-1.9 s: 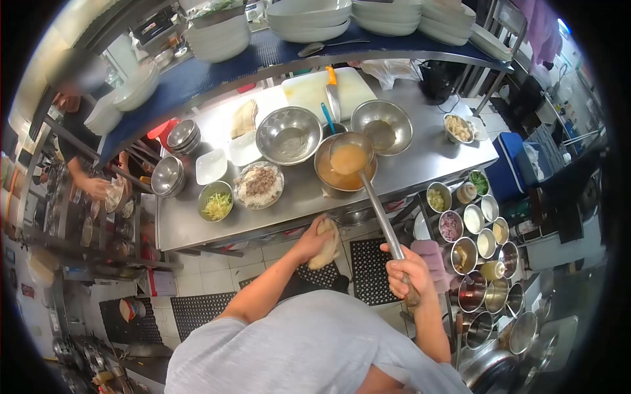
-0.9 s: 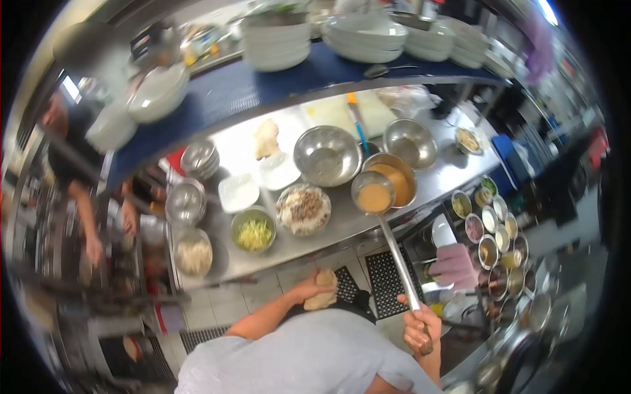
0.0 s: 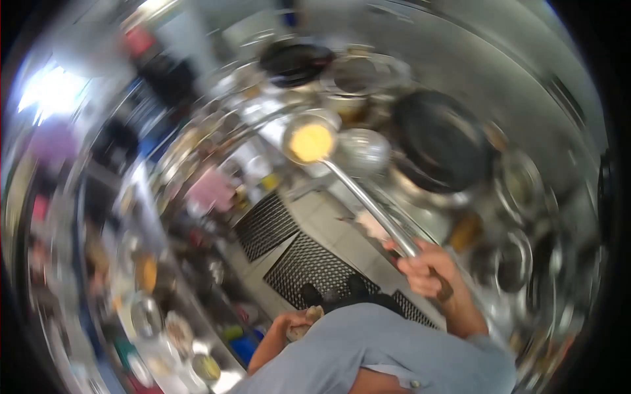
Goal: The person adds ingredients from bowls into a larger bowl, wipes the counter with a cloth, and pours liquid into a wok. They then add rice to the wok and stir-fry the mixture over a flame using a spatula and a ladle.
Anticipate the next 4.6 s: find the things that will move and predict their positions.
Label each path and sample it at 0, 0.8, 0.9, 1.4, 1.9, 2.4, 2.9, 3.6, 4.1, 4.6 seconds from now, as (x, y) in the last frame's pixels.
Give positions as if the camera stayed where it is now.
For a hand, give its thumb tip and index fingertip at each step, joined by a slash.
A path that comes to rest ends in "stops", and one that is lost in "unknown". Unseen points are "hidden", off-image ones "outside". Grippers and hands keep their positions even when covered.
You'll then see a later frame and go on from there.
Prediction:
long-handled steel ladle: (340, 175) (464, 163) (456, 161) (442, 166) (432, 181) (432, 181) (432, 181) (432, 181) (438, 172) (438, 162)
beige cloth: (305, 321) (313, 303) (311, 305) (296, 326) (260, 336) hidden hidden (269, 326) (284, 308) (289, 287)
left hand: (318, 325)/(319, 316) (316, 311)/(316, 307) (316, 312)/(315, 309) (305, 327)/(306, 326) (268, 333)/(270, 331) (246, 326)/(248, 326) (255, 327)/(257, 328) (273, 330)/(276, 327) (292, 315)/(295, 312) (300, 281)/(299, 277)
right hand: (414, 261)/(391, 245) (474, 207)/(473, 204) (464, 199)/(465, 198) (431, 208)/(436, 187) outside (74, 256)/(72, 251) (74, 223)/(73, 218) (346, 304)/(349, 301) (429, 218)/(437, 201) (453, 203)/(451, 207)

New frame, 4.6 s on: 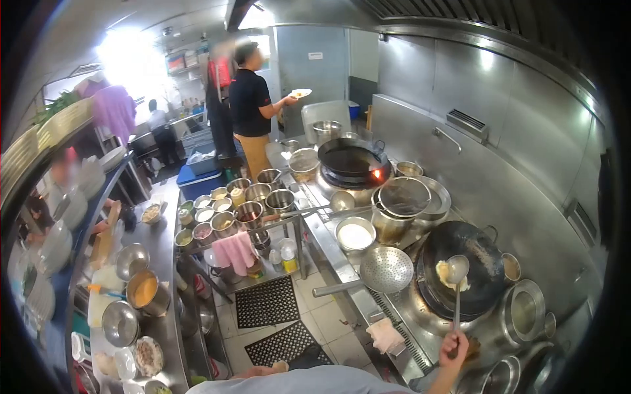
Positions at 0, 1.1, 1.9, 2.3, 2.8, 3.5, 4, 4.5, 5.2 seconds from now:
long-handled steel ladle: (457, 294) (467, 307) (460, 300) (473, 292) (464, 281) (481, 292) (480, 275) (461, 308) (478, 288)
beige cloth: (279, 367) (418, 290) (430, 299) (393, 325) (429, 297) (430, 297) (431, 297) (430, 300) (424, 304)
large black wok: (460, 268) (460, 268) (460, 274) (447, 288) (460, 271) (461, 269) (462, 268) (459, 274) (454, 278)
left hand: (292, 366)/(292, 362) (418, 275)/(425, 286) (438, 289)/(439, 291) (404, 319)/(409, 317) (437, 290)/(438, 292) (436, 290)/(436, 291) (437, 290)/(436, 290) (437, 291)/(438, 291) (429, 300)/(428, 299)
right hand: (460, 330)/(457, 333) (430, 355)/(444, 346) (456, 342)/(458, 335) (432, 355)/(453, 344) (445, 316)/(444, 314) (460, 326)/(463, 322) (458, 302)/(459, 300) (456, 367)/(466, 351) (425, 356)/(447, 346)

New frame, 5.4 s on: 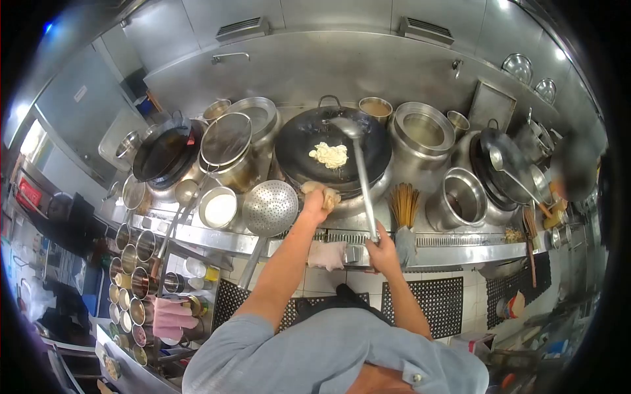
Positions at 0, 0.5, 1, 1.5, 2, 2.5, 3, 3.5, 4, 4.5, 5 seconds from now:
long-handled steel ladle: (360, 162) (423, 213) hidden hidden hidden hidden hidden hidden (423, 219) stops
beige cloth: (324, 196) (319, 309) (335, 385) outside outside outside outside (315, 392) (302, 299) (288, 151) (342, 155)
steel rice bowl: hidden hidden outside outside outside outside outside (276, 372) (280, 249) (315, 119) (331, 117)
left hand: (325, 185)/(329, 186) (321, 298)/(325, 298) (337, 377)/(332, 369) outside outside outside outside (297, 390)/(293, 383) (285, 280)/(288, 274) (294, 126)/(289, 125) (316, 129)/(317, 121)
right hand: (371, 241)/(379, 219) (427, 265)/(435, 252) (322, 364)/(304, 361) outside outside outside outside (299, 373)/(296, 373) (320, 268)/(315, 275) (405, 256)/(398, 258) (388, 311)/(382, 309)

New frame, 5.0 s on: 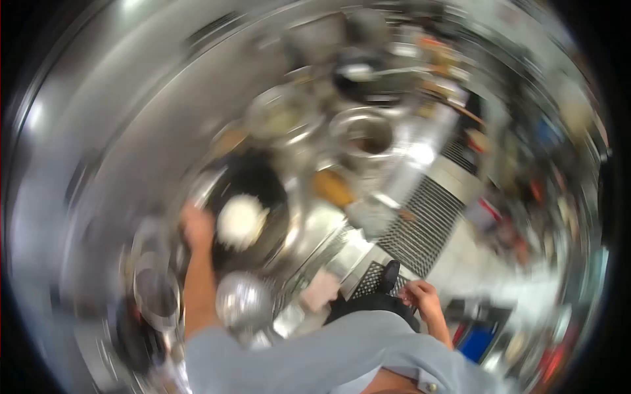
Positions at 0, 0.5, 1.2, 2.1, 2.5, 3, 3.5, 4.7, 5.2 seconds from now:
beige cloth: (246, 227) (300, 179) (509, 377) (462, 321) (459, 328) (454, 330) (453, 331) (446, 324) (446, 322)
steel rice bowl: (205, 192) (324, 121) (527, 365) stops
left hand: (204, 214)/(199, 206) (320, 169)/(301, 148) (518, 375)/(513, 377) (453, 334)/(450, 326) (454, 337)/(447, 329) (450, 335)/(449, 328) (450, 337)/(448, 329) (444, 334)/(445, 324) (443, 331)/(445, 325)
right hand: (411, 283)/(405, 286) (440, 316)/(433, 313) (461, 391)/(456, 385) (484, 368)/(476, 368) (483, 370)/(477, 369) stops

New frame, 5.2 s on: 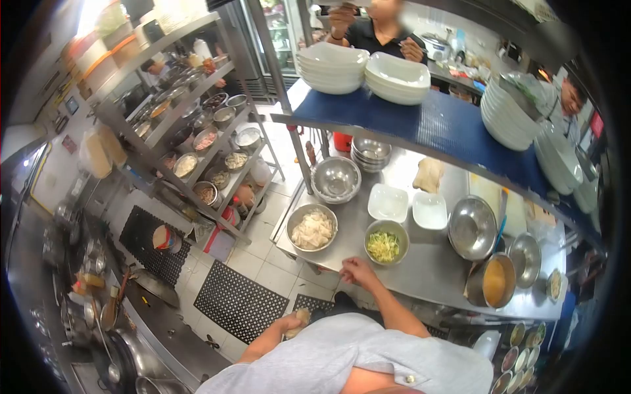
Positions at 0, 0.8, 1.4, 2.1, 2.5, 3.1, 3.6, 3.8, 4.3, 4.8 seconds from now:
beige cloth: (298, 321) (304, 371) outside outside outside outside outside outside outside outside
left hand: (306, 325)/(303, 316) (313, 368)/(304, 366) outside outside outside outside outside outside outside outside
right hand: (345, 264)/(344, 264) (320, 342)/(319, 338) (216, 389)/(223, 383) (179, 368)/(180, 368) outside unknown

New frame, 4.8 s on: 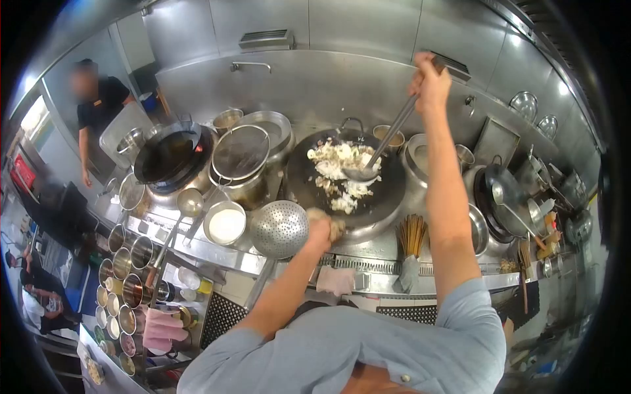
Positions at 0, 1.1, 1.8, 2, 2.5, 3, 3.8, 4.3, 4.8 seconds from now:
long-handled steel ladle: (383, 146) (355, 201) (355, 201) (355, 201) (355, 201) (355, 201) (355, 201) (355, 201) (357, 175)
beige cloth: (326, 224) (322, 293) (320, 299) (324, 299) (325, 295) (323, 294) (324, 277) (331, 219) (340, 239)
left hand: (332, 219)/(333, 219) (328, 298)/(328, 291) (329, 303)/(330, 299) (331, 302)/(333, 297) (332, 298)/(333, 294) (330, 297)/(329, 289) (329, 273)/(332, 268) (326, 206)/(337, 216) (341, 224)/(349, 222)
right hand: (420, 59)/(420, 60) (371, 311)/(371, 305) (372, 307)/(371, 301) (370, 307)/(370, 303) (372, 307)/(371, 304) (373, 306)/(373, 305) (374, 308)/(378, 309) (362, 303)/(361, 296) (382, 136)/(380, 136)

